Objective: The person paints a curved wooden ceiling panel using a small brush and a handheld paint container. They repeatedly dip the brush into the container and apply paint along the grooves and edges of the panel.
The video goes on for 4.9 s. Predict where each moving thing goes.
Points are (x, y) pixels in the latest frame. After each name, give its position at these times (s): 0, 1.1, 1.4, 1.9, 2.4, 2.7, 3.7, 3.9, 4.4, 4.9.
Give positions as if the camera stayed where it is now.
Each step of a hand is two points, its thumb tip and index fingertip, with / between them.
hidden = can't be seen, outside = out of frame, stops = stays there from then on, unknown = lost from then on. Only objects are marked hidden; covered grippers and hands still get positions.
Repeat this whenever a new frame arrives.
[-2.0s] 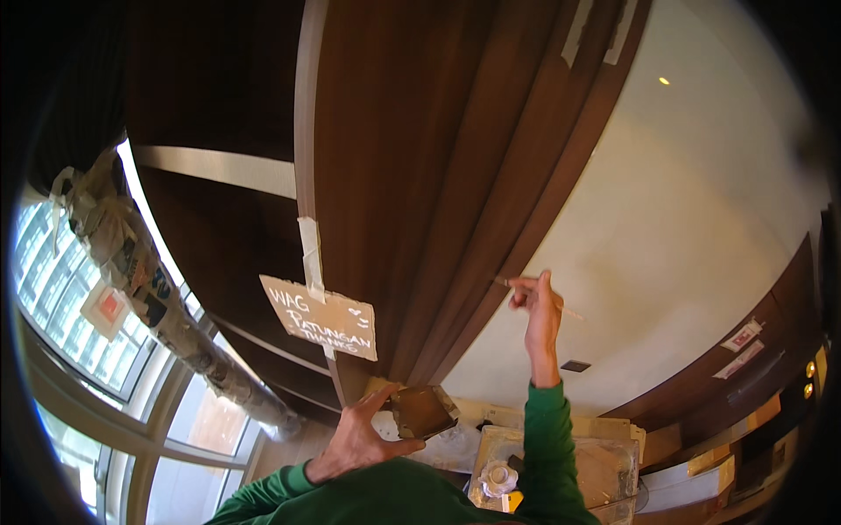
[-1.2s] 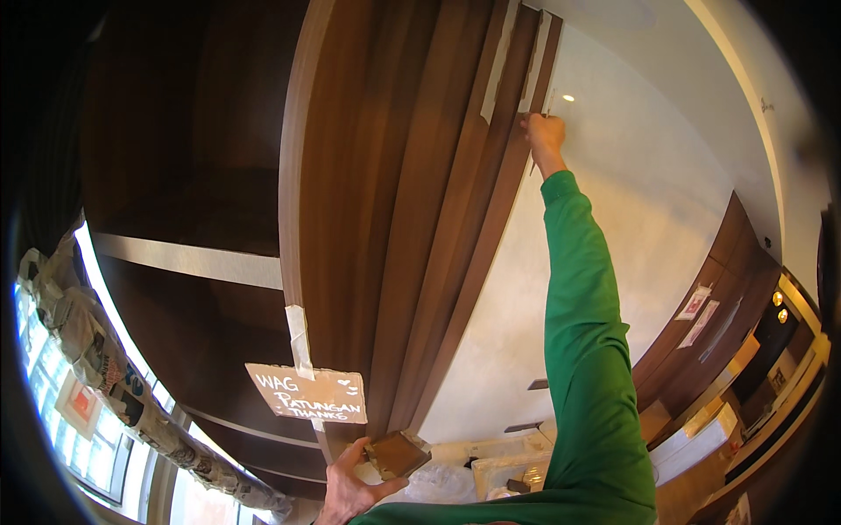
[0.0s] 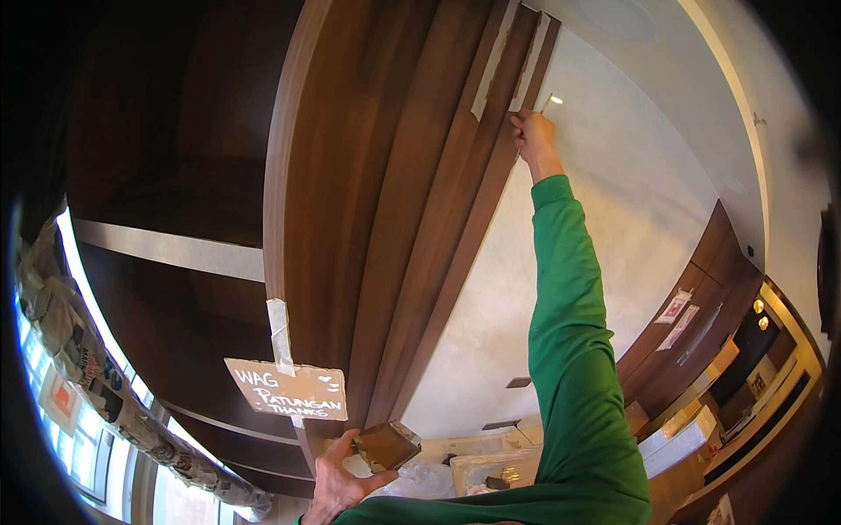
small square container of brown paint: (386, 446) (389, 445) (385, 443) (394, 444) (396, 444) (400, 442) (427, 387) (427, 382) (423, 373) (437, 372)
thin wooden paintbrush: (534, 129) (535, 122) (557, 103) (585, 95) (613, 79) (631, 109) (475, 432) (466, 430) (462, 433) (471, 429)
strip of masking tape: (531, 63) (532, 58) (534, 52) (539, 45) (567, 31) (576, 69) (449, 443) (449, 440) (460, 437) (471, 432)
left hand: (395, 475)/(359, 435) (398, 472)/(359, 434) (395, 469)/(357, 431) (401, 472)/(367, 432) (402, 473)/(367, 431) (408, 472)/(372, 428) (439, 417)/(396, 376) (440, 411)/(394, 374) (438, 400)/(390, 367) (453, 397)/(404, 368)
right hand: (521, 111)/(517, 111) (520, 97)/(522, 99) (541, 79)/(545, 84) (570, 67)/(574, 73) (596, 50)/(603, 57) (612, 85)/(621, 94) (456, 450)/(458, 440) (445, 446)/(451, 438) (441, 441)/(442, 430) (452, 433)/(454, 428)

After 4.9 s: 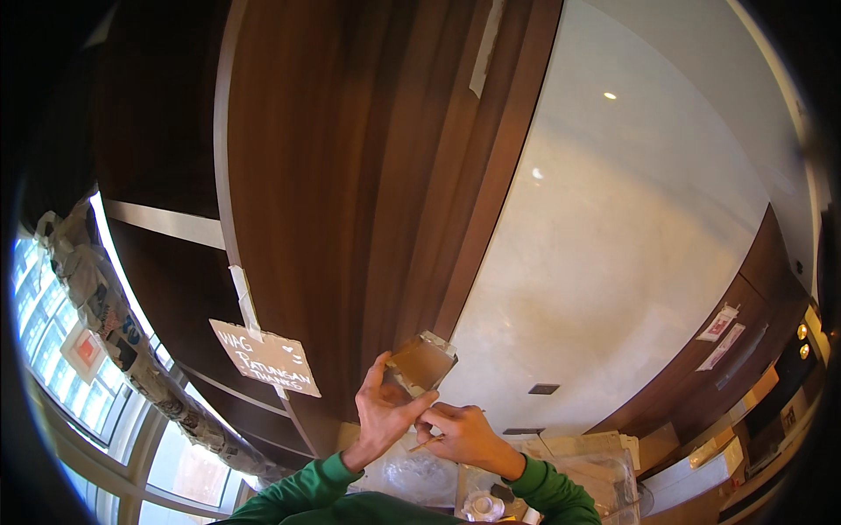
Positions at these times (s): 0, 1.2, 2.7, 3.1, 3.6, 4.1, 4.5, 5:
small square container of brown paint: (420, 364) (417, 337) (382, 382) stops
thin wooden paintbrush: (447, 430) (446, 427) (544, 96) (544, 88) (541, 85) (547, 86) (539, 88) (539, 87)
strip of masking tape: (423, 433) (415, 407) hidden hidden hidden hidden hidden hidden
left hand: (430, 392)/(389, 355) (425, 370)/(382, 325) (393, 417)/(347, 373) stops
right hand: (426, 432)/(427, 426) (422, 405)/(420, 397) (555, 75)/(525, 84) (543, 63)/(516, 73) stops

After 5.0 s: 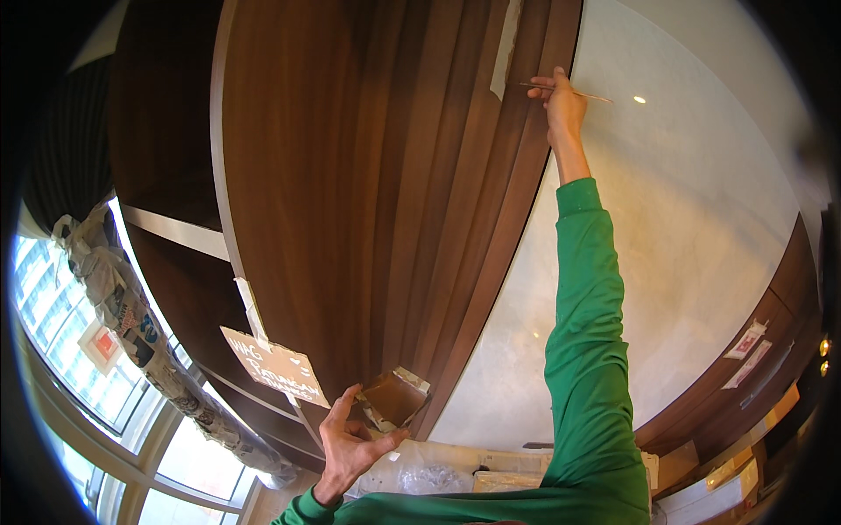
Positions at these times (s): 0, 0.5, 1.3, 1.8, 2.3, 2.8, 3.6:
small square container of brown paint: (393, 399) (391, 402) (381, 407) (376, 406) (373, 405) (371, 404) (388, 403)
thin wooden paintbrush: (560, 91) (545, 138) (503, 127) (501, 121) (499, 122) (496, 124) (497, 150)
left hand: (400, 433)/(359, 385) (398, 435)/(359, 389) (385, 442)/(347, 394) (378, 441)/(341, 394) (380, 441)/(345, 396) (374, 436)/(338, 392) (397, 437)/(353, 396)
right hand: (560, 65)/(533, 74) (555, 105)/(519, 115) (520, 101)/(500, 103) (511, 96)/(501, 97) (507, 99)/(504, 102) (508, 101)/(498, 102) (509, 119)/(493, 108)

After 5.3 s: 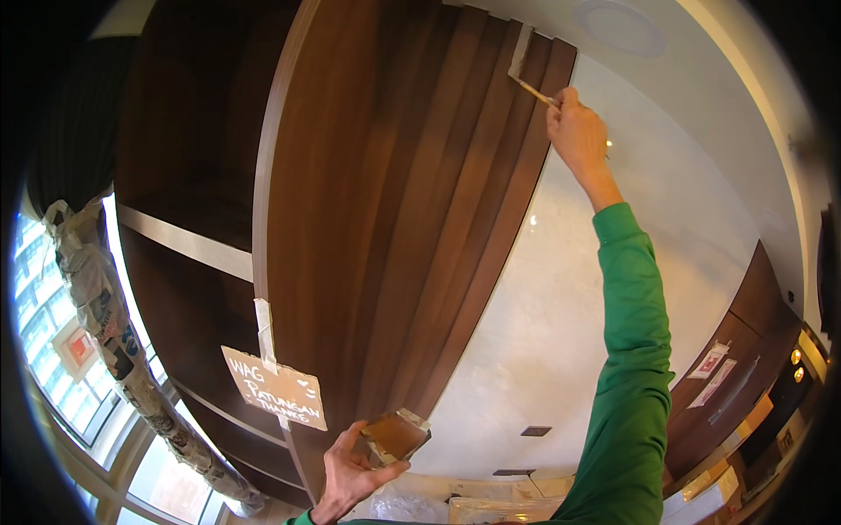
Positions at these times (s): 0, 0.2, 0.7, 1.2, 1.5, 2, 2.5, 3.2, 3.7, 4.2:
small square container of brown paint: (394, 437) (397, 440) (395, 437) (431, 429) (465, 404) (472, 397) (465, 404) (447, 421) (477, 459) (518, 468)
thin wooden paintbrush: (562, 108) (589, 87) (644, 156) (557, 427) (549, 451) (510, 456) (456, 464) (420, 472) (426, 499) hidden
strip of masking tape: (515, 74) (535, 58) (570, 118) (533, 440) (493, 451) (454, 450) (429, 459) (403, 464) (430, 490) outside
left hand: (403, 464)/(366, 426) (403, 469)/(367, 429) (400, 467)/(366, 425) (429, 459)/(404, 407) (458, 435)/(437, 380) (465, 425)/(445, 374) (461, 435)/(437, 384) (442, 445)/(430, 400) (462, 475)/(468, 439) (497, 487)/(504, 450)
right hand: (551, 104)/(561, 101) (587, 89)/(595, 86) (625, 157)/(627, 154) (540, 422)/(539, 419) (514, 448)/(515, 447) (475, 441)/(476, 438) (420, 454)/(420, 450) (385, 470)/(389, 454) (403, 488)/(412, 482) outside

